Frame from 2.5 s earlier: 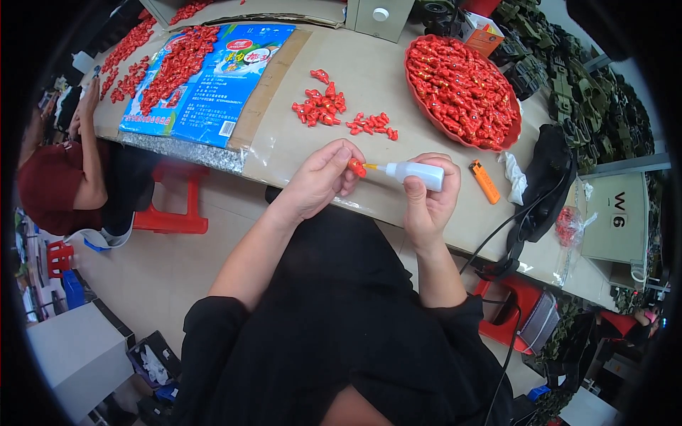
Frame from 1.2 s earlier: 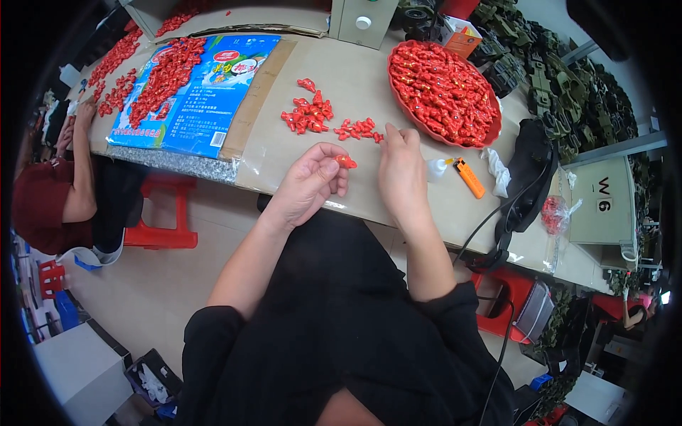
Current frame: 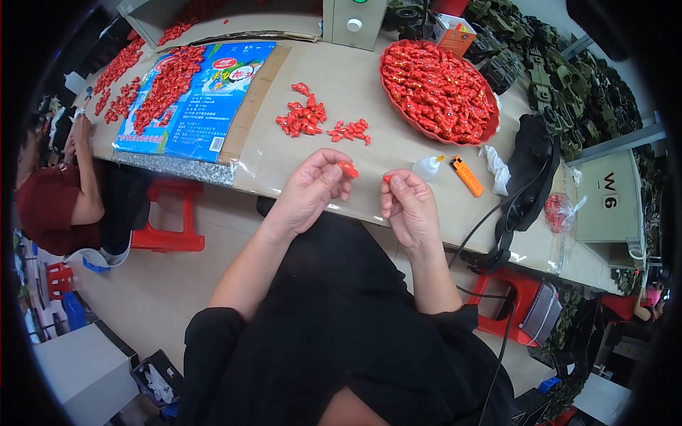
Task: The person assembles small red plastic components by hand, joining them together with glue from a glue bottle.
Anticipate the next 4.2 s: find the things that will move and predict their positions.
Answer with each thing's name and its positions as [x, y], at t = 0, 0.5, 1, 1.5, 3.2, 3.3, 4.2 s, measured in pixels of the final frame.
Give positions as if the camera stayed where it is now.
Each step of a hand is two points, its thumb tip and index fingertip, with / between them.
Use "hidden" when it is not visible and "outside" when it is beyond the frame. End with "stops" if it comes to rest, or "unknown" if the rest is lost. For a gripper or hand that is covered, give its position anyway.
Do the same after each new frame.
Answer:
red plastic figure body: [347, 169] [363, 186] [361, 188] [362, 189] [356, 183] stops
small red plastic part: [387, 179] [376, 185] [372, 189] [372, 191] [361, 189] stops
left hand: [339, 168]/[349, 163] [355, 186]/[363, 178] [355, 189]/[363, 180] unknown
right hand: [397, 180]/[390, 179] [388, 187]/[387, 187] [381, 193]/[382, 194] [377, 196]/[379, 196] [371, 190]/[366, 188] stops

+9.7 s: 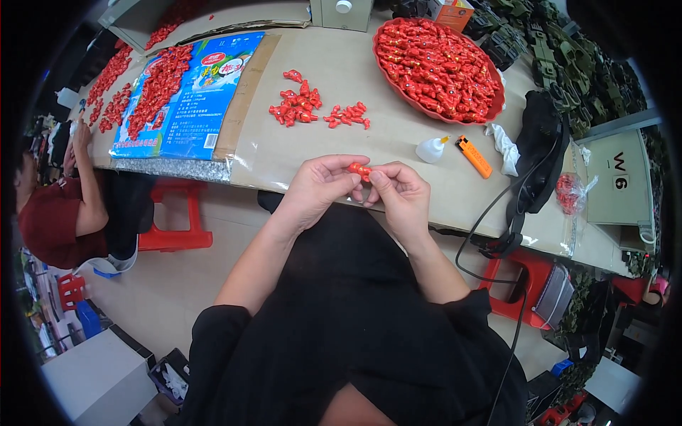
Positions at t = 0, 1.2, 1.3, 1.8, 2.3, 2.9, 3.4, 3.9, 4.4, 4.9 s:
white glue bottle with yellow nozzle: [430, 149] [430, 149] [430, 149] [430, 149] [430, 145] [393, 161] [393, 141] [409, 156] [397, 168] [395, 167]
red plastic figure body: [358, 169] [360, 165] [362, 163] [405, 136] [397, 133] stops
red plastic figure body: [307, 117] [307, 117] [307, 117] [307, 117] [326, 132] [351, 154] [355, 166] [340, 149] stops
left hand: [358, 176]/[368, 162] [363, 172]/[370, 161] [359, 171]/[367, 160] [400, 143]/[404, 128] [307, 129]/[305, 115] [335, 143]/[350, 139] [358, 176]/[355, 153] [351, 160]/[338, 144] stops
right hand: [377, 175]/[371, 173] [379, 170]/[373, 164] [386, 168]/[380, 159] [448, 164]/[450, 157] [424, 153]/[437, 138] [414, 148]/[395, 139] [409, 138]/[399, 124] [408, 157]/[417, 145] [388, 172]/[405, 157] [385, 171]/[402, 157]

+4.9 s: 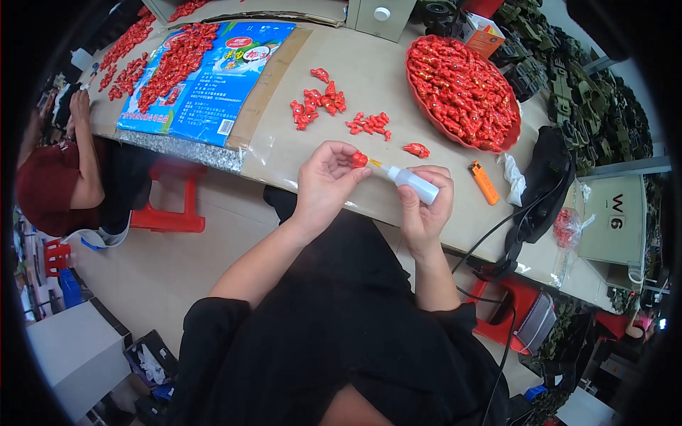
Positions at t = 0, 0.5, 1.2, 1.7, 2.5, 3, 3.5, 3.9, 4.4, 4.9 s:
red plastic figure body: [359, 160] [358, 159] [359, 155] [347, 159] [345, 164] [345, 163] [345, 164] [346, 165] [347, 166] [350, 159]
left hand: [368, 171]/[356, 154] [368, 171]/[356, 153] [363, 168]/[361, 145] [339, 150]/[356, 150] stops
right hand: [401, 186]/[420, 174] [400, 186]/[419, 174] [415, 181]/[426, 171] [420, 171]/[426, 161] [398, 178]/[412, 168] [396, 181]/[412, 171] [396, 185]/[410, 174] [395, 184]/[411, 173] [390, 185]/[410, 174] [416, 178]/[429, 165]

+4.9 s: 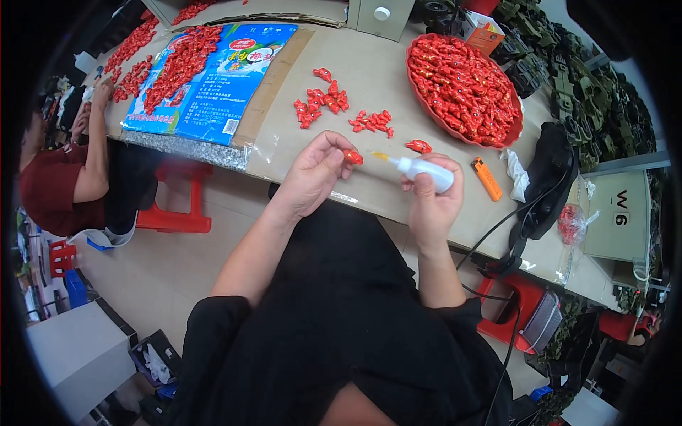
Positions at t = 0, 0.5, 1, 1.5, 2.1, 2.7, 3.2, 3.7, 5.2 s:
white glue bottle with yellow nozzle: [426, 174] [458, 171] [459, 178] stops
red plastic figure body: [353, 157] [354, 154] [352, 154] [352, 157] [374, 177] [375, 183] [376, 185] [377, 186] [371, 184]
small red plastic part: hidden hidden hidden [385, 149] [399, 178] [384, 184] [384, 186] [383, 189] [376, 190]
left hand: [343, 151]/[350, 148] [343, 153]/[351, 146] [339, 152]/[346, 146] [342, 155]/[349, 149] [366, 175]/[373, 170] [367, 178]/[374, 175] [368, 181]/[375, 178] [369, 182]/[377, 179] [372, 189]/[386, 178]
right hand: [419, 174]/[431, 161] [448, 175]/[466, 164] [399, 161]/[410, 150] [393, 151]/[392, 149] [406, 181]/[401, 176] [390, 189]/[390, 187] [390, 189]/[389, 189] [389, 189]/[391, 191] [383, 190]/[385, 188]

